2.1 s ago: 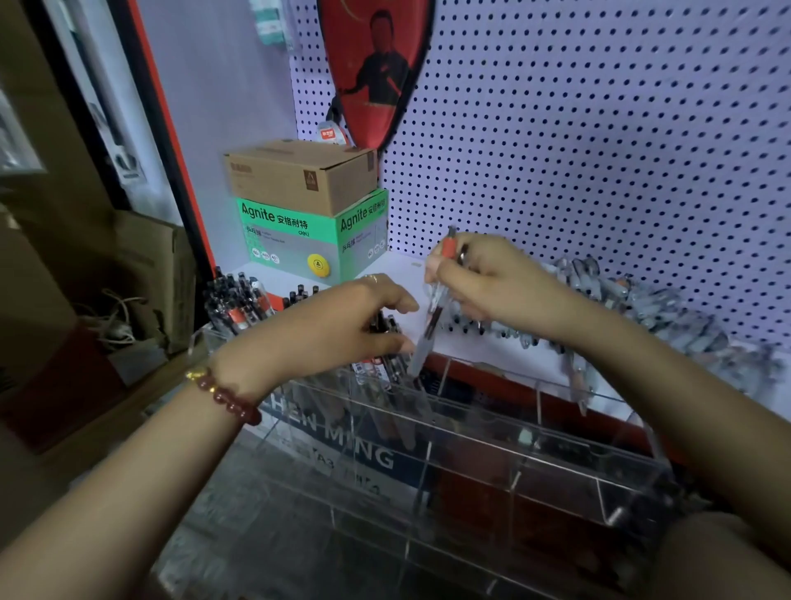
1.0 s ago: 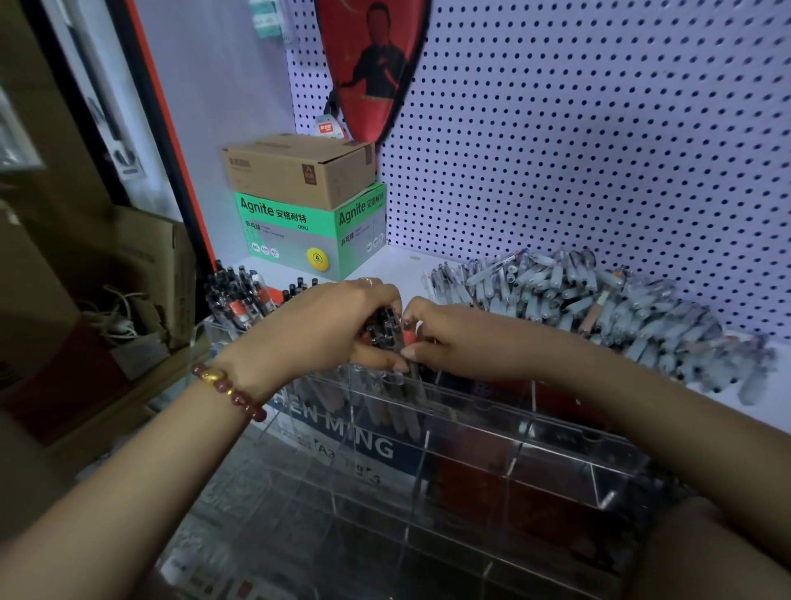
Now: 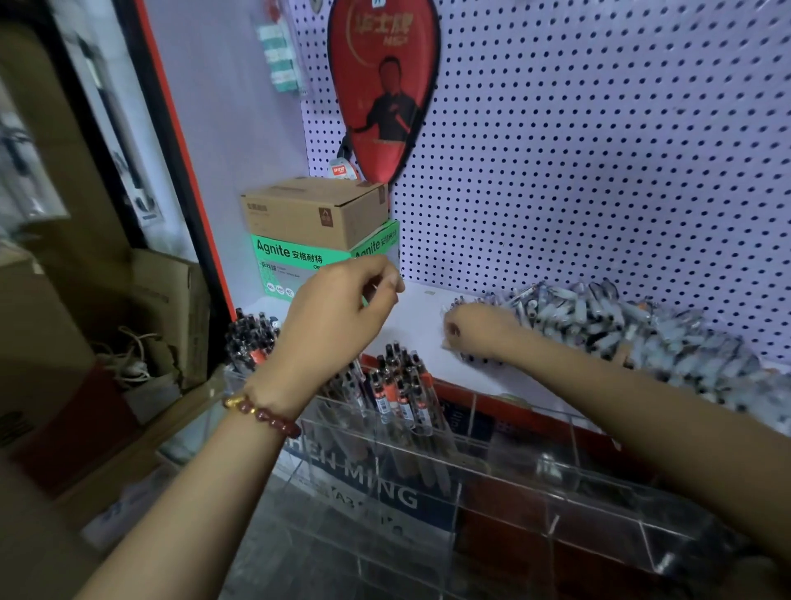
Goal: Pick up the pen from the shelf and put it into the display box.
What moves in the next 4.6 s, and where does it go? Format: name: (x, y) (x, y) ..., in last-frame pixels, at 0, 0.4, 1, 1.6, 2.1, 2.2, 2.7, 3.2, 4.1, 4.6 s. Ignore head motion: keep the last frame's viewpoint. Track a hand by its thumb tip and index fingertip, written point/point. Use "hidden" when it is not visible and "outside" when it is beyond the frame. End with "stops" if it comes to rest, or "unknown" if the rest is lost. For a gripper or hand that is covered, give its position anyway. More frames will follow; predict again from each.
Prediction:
white gel pen: hidden hidden (393, 280) (358, 269) (362, 267) (371, 263) (397, 237) (480, 275) (443, 389) (455, 402)
clear black gel pen: hidden hidden hidden (451, 329) (451, 291) (442, 263) (411, 230) (497, 268) (453, 389) (439, 411)
left hand: (391, 274)/(398, 293) (382, 287)/(388, 303) (392, 277)/(406, 257) (368, 260)/(380, 256) (370, 263)/(375, 250) (382, 256)/(382, 255) (410, 249)/(400, 254) (490, 306)/(455, 289) (446, 401)/(433, 359) (439, 403)/(444, 330)
right hand: (440, 341)/(454, 340) (440, 345)/(438, 323) (409, 297)/(416, 292) (453, 357)/(469, 346) (454, 296)/(467, 314) (443, 272)/(452, 294) (404, 306)/(412, 321) (467, 252)/(473, 285) (424, 405)/(445, 385) (429, 356)/(442, 371)

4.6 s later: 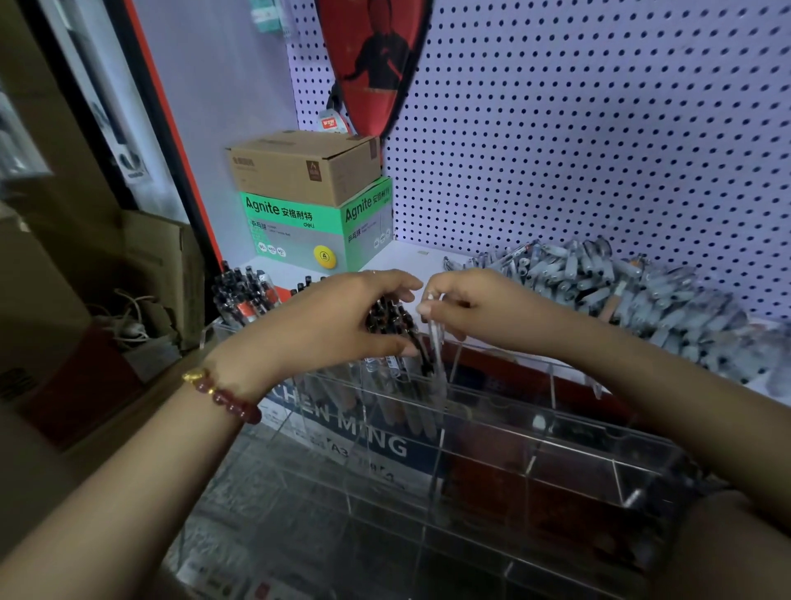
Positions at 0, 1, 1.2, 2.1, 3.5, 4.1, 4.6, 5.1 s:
clear black gel pen: hidden hidden hidden (349, 207) (407, 204) (483, 261) (481, 276) (492, 240)
clear black gel pen: hidden hidden hidden (450, 283) (423, 207) (498, 266) (491, 280) (499, 254)
left hand: (422, 351)/(429, 281) (410, 263)/(412, 247) (398, 248)/(402, 240) (367, 212)/(380, 199) (415, 237)/(409, 214) (444, 342)/(443, 316) (434, 341)/(436, 320) (429, 351)/(436, 323)
right hand: (413, 306)/(426, 321) (472, 286)/(494, 285) (479, 287)/(494, 280) (446, 287)/(468, 294) (423, 250)/(429, 272) (494, 218)/(495, 252) (490, 234)/(503, 269) (501, 203)/(517, 225)

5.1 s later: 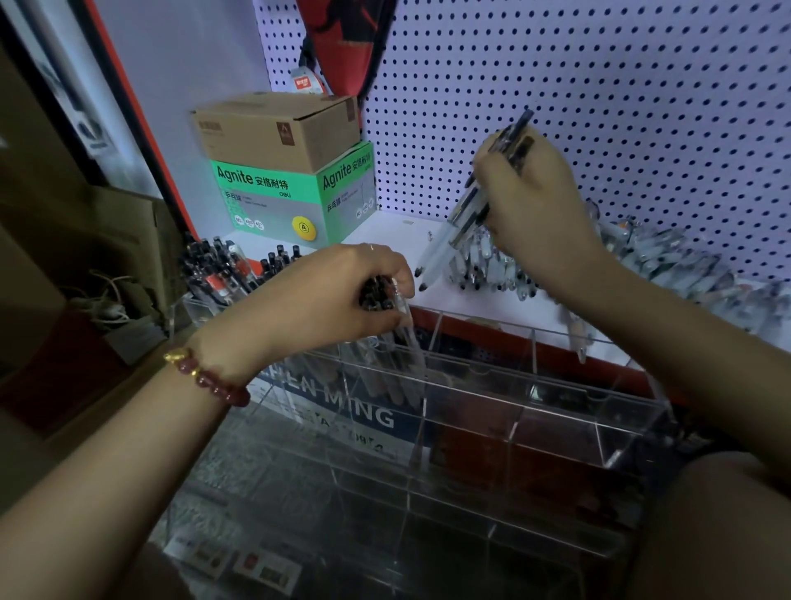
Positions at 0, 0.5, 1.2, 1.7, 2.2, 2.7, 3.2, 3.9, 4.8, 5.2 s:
clear black gel pen: (470, 198) (422, 278) (413, 305) (426, 296) (409, 315) hidden hidden hidden hidden hidden
clear black gel pen: (477, 213) (435, 294) (429, 322) (436, 311) (423, 324) hidden hidden hidden hidden hidden
left hand: (408, 319)/(414, 290) (404, 321)/(406, 286) (414, 322)/(384, 273) (407, 301)/(399, 271) (413, 318)/(401, 257) (406, 261)/(405, 263) (432, 289)/(423, 267) (412, 294)/(404, 275) (424, 303)/(423, 271) (402, 254)/(412, 255)
right hand: (479, 157)/(496, 180) (406, 254)/(415, 266) (399, 296)/(427, 308) (414, 279)/(434, 299) (398, 335)/(397, 304) (406, 262)/(404, 270) (417, 300)/(416, 297) (409, 299)/(407, 286) (415, 293)/(419, 315) (499, 229)/(477, 223)

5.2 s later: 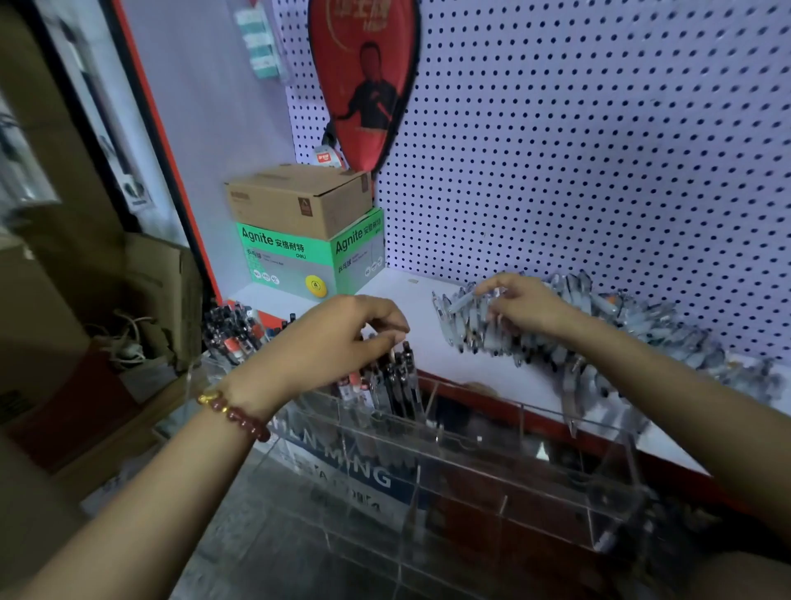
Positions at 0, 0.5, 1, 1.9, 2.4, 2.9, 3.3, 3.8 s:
clear gel pen with red-marked label: hidden (441, 313) (403, 261) (354, 238) (353, 232) (427, 261) (458, 281) (481, 321)
clear black gel pen: hidden hidden hidden (431, 319) (434, 273) (445, 266) (471, 282) (495, 332)
left hand: (401, 329)/(411, 330) (396, 283)/(406, 280) (386, 257)/(378, 256) (351, 270)/(360, 266) (366, 270)/(364, 224) (421, 300)/(438, 295) (439, 327)/(456, 300) (463, 422)/(478, 361)
right hand: (495, 300)/(475, 293) (459, 310)/(453, 311) (417, 268)/(383, 252) (438, 323)/(452, 324) (427, 288)/(438, 296) (407, 310)/(411, 318) (459, 273)/(469, 315) (497, 279)/(486, 313)

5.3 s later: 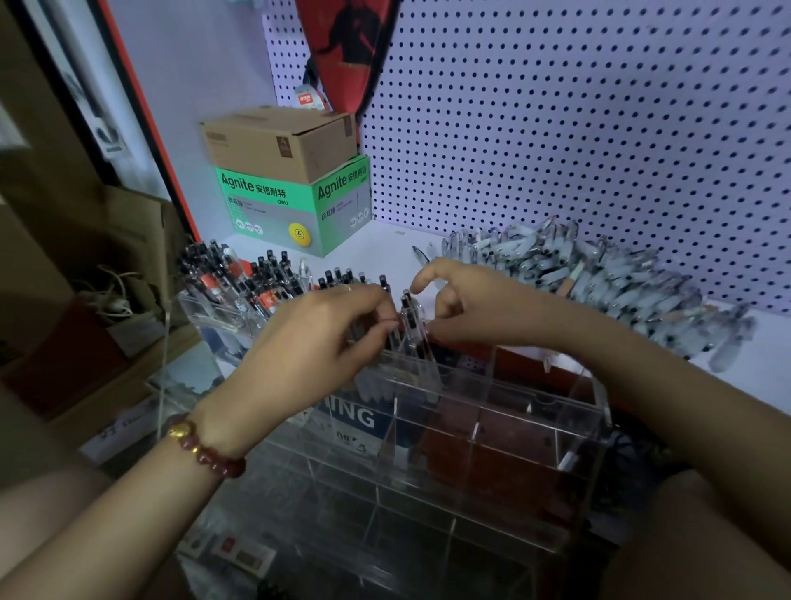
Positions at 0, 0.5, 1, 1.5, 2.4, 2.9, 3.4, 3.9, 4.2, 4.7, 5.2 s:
clear black gel pen: (425, 264) (425, 264) (414, 266) (319, 180) (290, 187) (281, 181) (316, 195) (355, 179) (419, 192) (465, 263) (429, 328)
clear black gel pen: hidden hidden hidden hidden (422, 264) (426, 254) (407, 198) (384, 190) (442, 203) (481, 263) (443, 328)
left hand: (391, 321)/(390, 323) (356, 243)/(360, 252) (338, 237)/(342, 245) (351, 214)/(363, 186) (329, 210)/(339, 199) (324, 209)/(334, 200) (346, 224)/(360, 213) (389, 218)/(368, 215) (433, 249)/(413, 248) (420, 293)/(423, 267) (422, 303)/(421, 278)
right hand: (425, 322)/(413, 294) (440, 261)/(440, 266) (427, 275)/(446, 274) (351, 221)/(352, 229) (416, 286)/(412, 268) (432, 252)/(426, 252) (406, 229)/(406, 224) (384, 240)/(383, 235) (425, 176)/(411, 183) (444, 228)/(465, 256) (416, 340)/(442, 332)

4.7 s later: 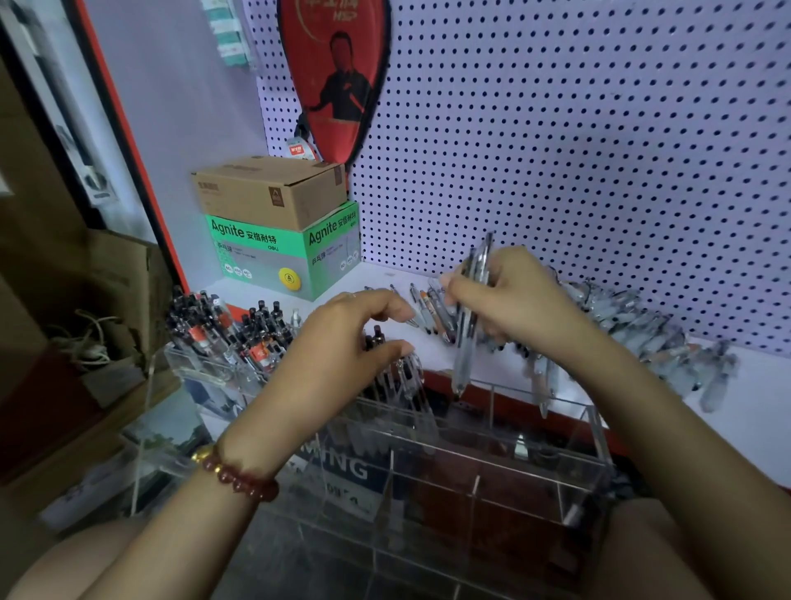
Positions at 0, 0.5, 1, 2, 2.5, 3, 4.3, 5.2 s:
clear black gel pen: (462, 319) (427, 382) (424, 398) hidden hidden hidden hidden hidden
clear black gel pen: (475, 312) (439, 378) (435, 398) hidden hidden hidden hidden hidden
gel pen with blue-grey grip: (410, 309) (410, 309) (410, 309) (410, 309) (410, 309) (383, 299) (262, 238) (272, 239)
clear black gel pen: hidden hidden hidden hidden hidden (407, 296) (397, 307) (322, 263)
left hand: (416, 345)/(419, 320) (418, 353)/(416, 328) (428, 343)/(425, 331) (418, 377)/(425, 333) (383, 299)/(392, 294) (341, 278)/(357, 276) (319, 257)/(330, 234) (344, 252)/(354, 265)
right hand: (438, 279)/(459, 305) (413, 392)/(439, 382) (407, 399)/(435, 400) (426, 408)/(428, 412) (428, 307)/(425, 305) (399, 319)/(418, 319) (401, 324)/(401, 301) (335, 311)/(342, 298)

